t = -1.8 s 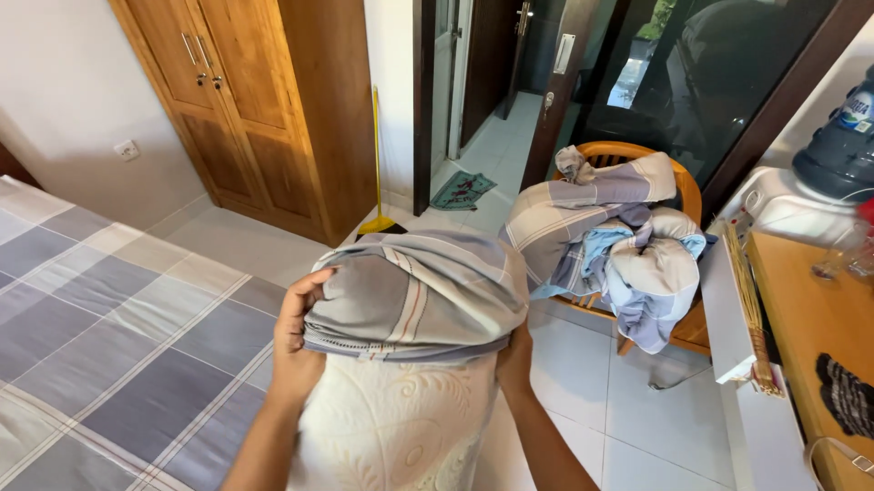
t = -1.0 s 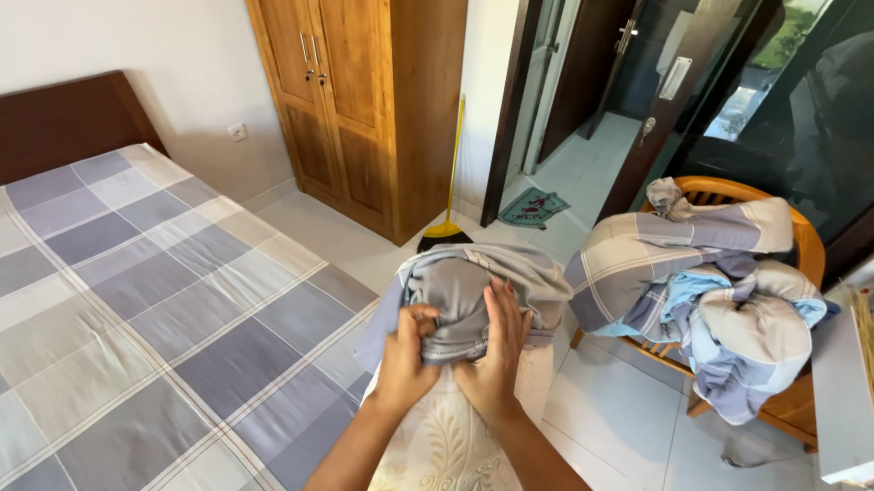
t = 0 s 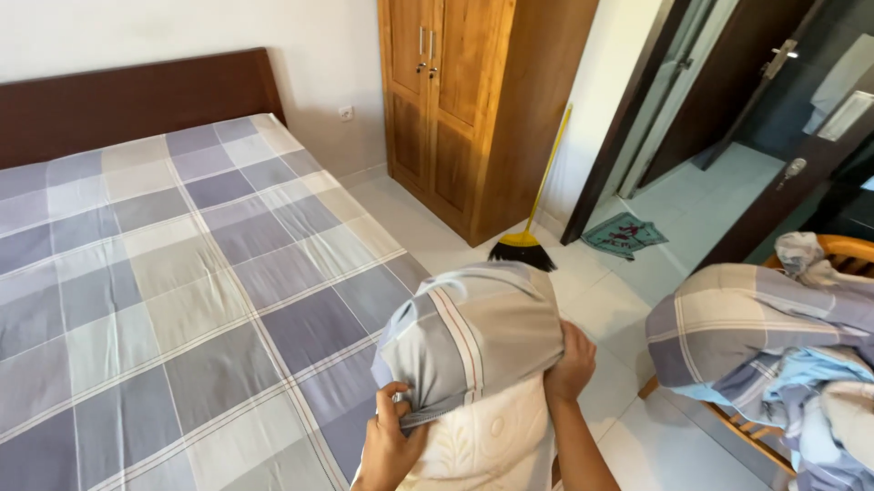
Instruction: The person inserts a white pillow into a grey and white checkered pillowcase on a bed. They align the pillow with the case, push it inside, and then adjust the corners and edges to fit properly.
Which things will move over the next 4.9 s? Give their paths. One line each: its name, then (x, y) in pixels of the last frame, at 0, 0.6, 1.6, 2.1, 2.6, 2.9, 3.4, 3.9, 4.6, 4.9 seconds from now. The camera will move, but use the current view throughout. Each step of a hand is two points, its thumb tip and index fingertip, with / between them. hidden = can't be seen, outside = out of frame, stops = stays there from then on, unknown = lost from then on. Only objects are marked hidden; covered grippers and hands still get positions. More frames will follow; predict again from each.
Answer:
white quilted pillow: (481, 423) (416, 428) (326, 461) (281, 459) outside outside outside outside outside outside
grey checkered pillowcase: (471, 334) (408, 330) (216, 413) (120, 424) outside outside outside outside outside outside
left hand: (428, 418)/(402, 387) (340, 392)/(326, 369) outside outside outside outside outside outside outside outside
right hand: (558, 339)/(561, 319) (485, 392)/(466, 354) unknown

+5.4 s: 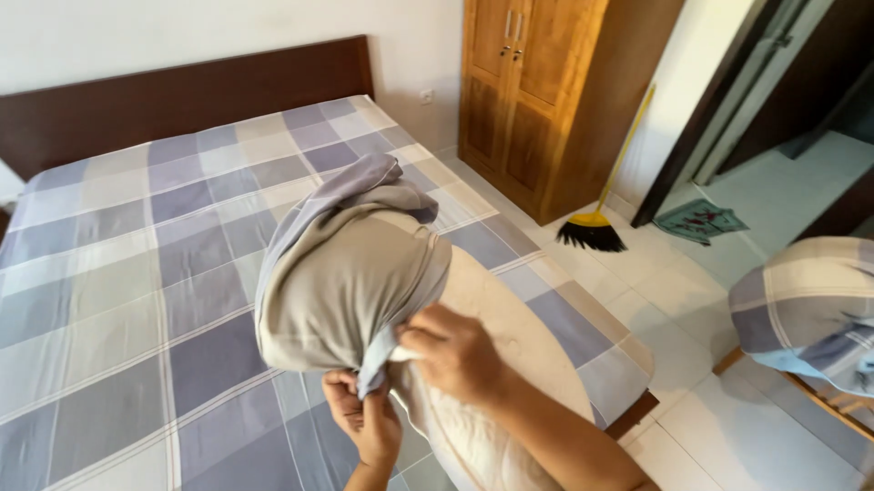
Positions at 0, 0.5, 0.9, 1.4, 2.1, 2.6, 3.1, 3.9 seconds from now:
white quilted pillow: (471, 355) (465, 409) (462, 404) (464, 404) (444, 388) (347, 435) (337, 469) (369, 485)
grey checkered pillowcase: (348, 280) (362, 356) (367, 352) (369, 348) (375, 325) (267, 348) (265, 420) (312, 413)
left hand: (380, 382)/(357, 380) (350, 447)/(327, 449) (357, 435)/(323, 422) (385, 391)/(375, 367) (337, 409)/(317, 384) (225, 435)/(185, 424) outside outside
right hand: (405, 344)/(404, 341) (453, 403)/(449, 383) (471, 396)/(469, 367) (479, 384)/(485, 352) (509, 341)/(524, 357) (441, 389)/(438, 402) (353, 435)/(355, 390) (405, 386)/(383, 375)

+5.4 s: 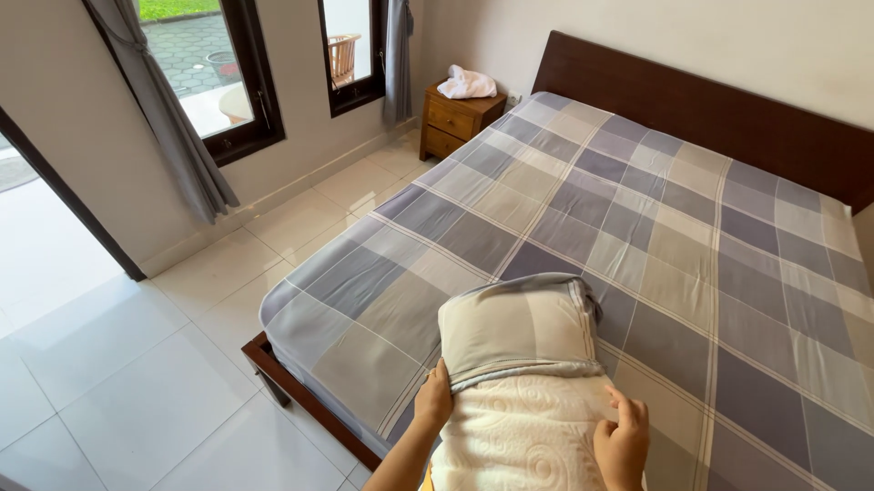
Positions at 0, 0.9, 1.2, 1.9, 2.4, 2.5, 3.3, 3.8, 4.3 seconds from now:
white quilted pillow: (526, 416) (515, 414) (440, 402) (267, 312) (185, 242) (176, 234) (100, 171) (62, 170) (46, 182)
grey checkered pillowcase: (519, 330) (516, 330) (447, 299) (313, 220) (206, 168) (193, 165) (146, 122) (114, 125) (98, 145)
left hand: (443, 392)/(438, 361) (436, 375)/(446, 369) (360, 342)/(369, 337) (225, 212)/(235, 184) (127, 166)/(132, 151) (118, 161)/(122, 147) (115, 139)/(114, 129) (77, 134)/(81, 122) (81, 162)/(86, 149)
right hand: (612, 421)/(609, 388) (595, 395)/(598, 417) (526, 365)/(525, 378) (372, 336)/(376, 340) (250, 300)/(267, 298) (240, 273)/(258, 271) (130, 154)/(142, 162) (103, 168)/(108, 173) (65, 176)/(66, 176)

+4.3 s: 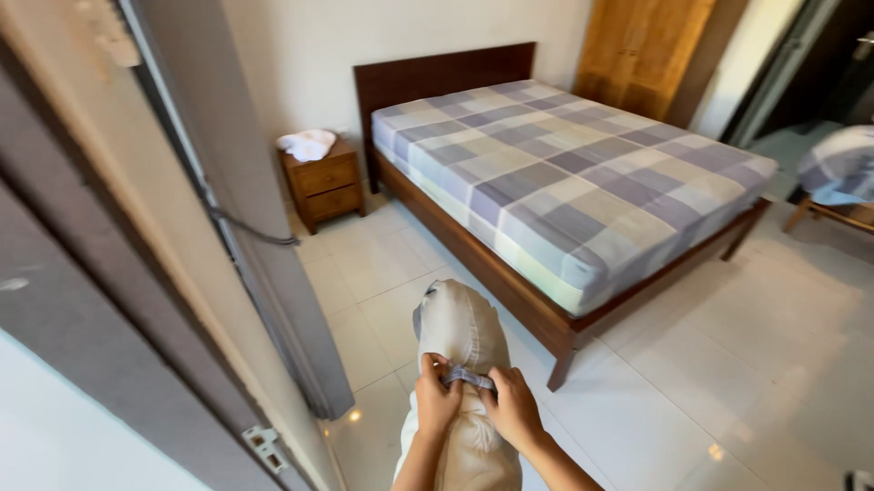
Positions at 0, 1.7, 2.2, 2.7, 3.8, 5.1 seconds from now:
white quilted pillow: (467, 430) (610, 281) (682, 218) (701, 250) (683, 206) (687, 200)
grey checkered pillowcase: (459, 334) (621, 218) (702, 160) (699, 203) (660, 176) (663, 169)
left hand: (455, 375)/(442, 362) (603, 221)/(590, 214) (642, 168)/(641, 169) (651, 214)/(644, 207) (651, 189)/(644, 173) (679, 187)/(682, 172)
right hand: (483, 389)/(491, 380) (650, 296)/(635, 299) unknown

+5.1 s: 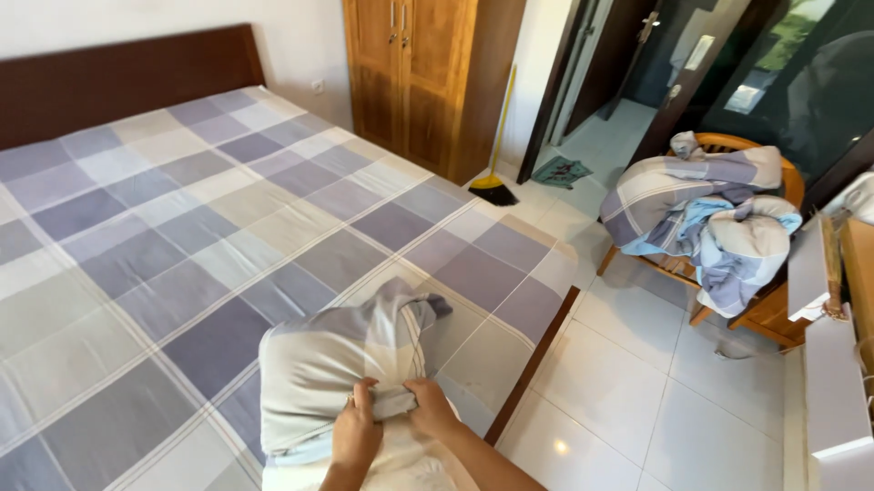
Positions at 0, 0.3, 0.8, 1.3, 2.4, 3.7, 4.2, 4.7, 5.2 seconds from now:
white quilted pillow: (382, 457) (374, 461) (375, 452) (366, 464) (369, 425) (404, 440) (433, 459) (435, 459) (422, 406)
grey checkered pillowcase: (344, 368) (355, 367) (342, 359) (348, 373) (347, 342) (409, 351) (458, 340) (459, 343) (432, 319)
left hand: (371, 416)/(373, 382) (351, 399)/(350, 365) (335, 425)/(334, 390) (311, 412)/(311, 390) (302, 406)/(277, 374) (392, 311)/(381, 275) (427, 284)/(434, 275) (393, 310)/(408, 301) (383, 336)/(374, 325)
right hand: (403, 413)/(403, 394) (395, 428)/(403, 425) (430, 359)/(422, 345) (432, 427)/(418, 415) (466, 385)/(452, 374) (430, 325)/(433, 336) (480, 230)/(481, 240) (528, 308)/(545, 304) (441, 377)/(470, 339)

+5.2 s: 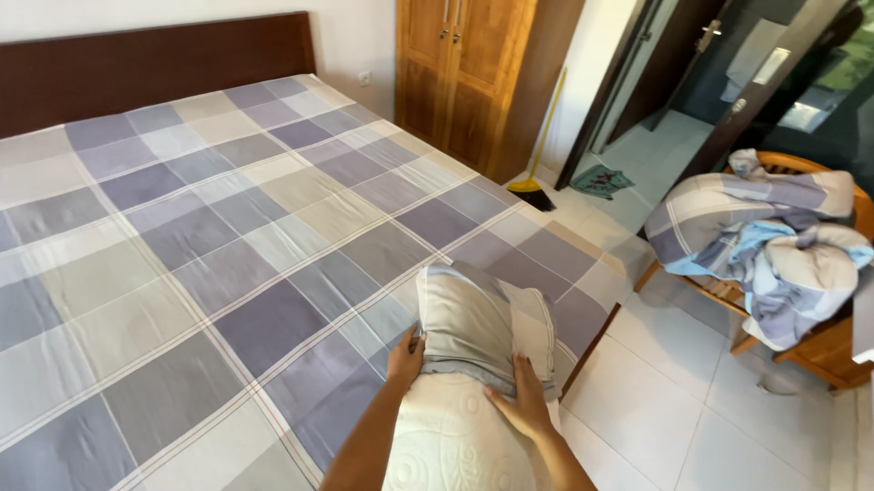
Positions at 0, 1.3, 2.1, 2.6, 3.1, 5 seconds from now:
white quilted pillow: (464, 416) (412, 465) (373, 429) (388, 437) (394, 440) (476, 391)
grey checkered pillowcase: (481, 327) (357, 352) (328, 360) (347, 362) (369, 351) (427, 308)
left hand: (429, 339)/(419, 327) (352, 468)/(331, 428) (281, 463)/(279, 457) (295, 473)/(294, 467) (297, 456)/(286, 448) (444, 349)/(424, 333)
right hand: (487, 388)/(519, 352) (438, 347)/(436, 343) (411, 332)/(403, 319) (445, 362)/(435, 351) (469, 386)/(464, 374) (532, 384)/(514, 382)

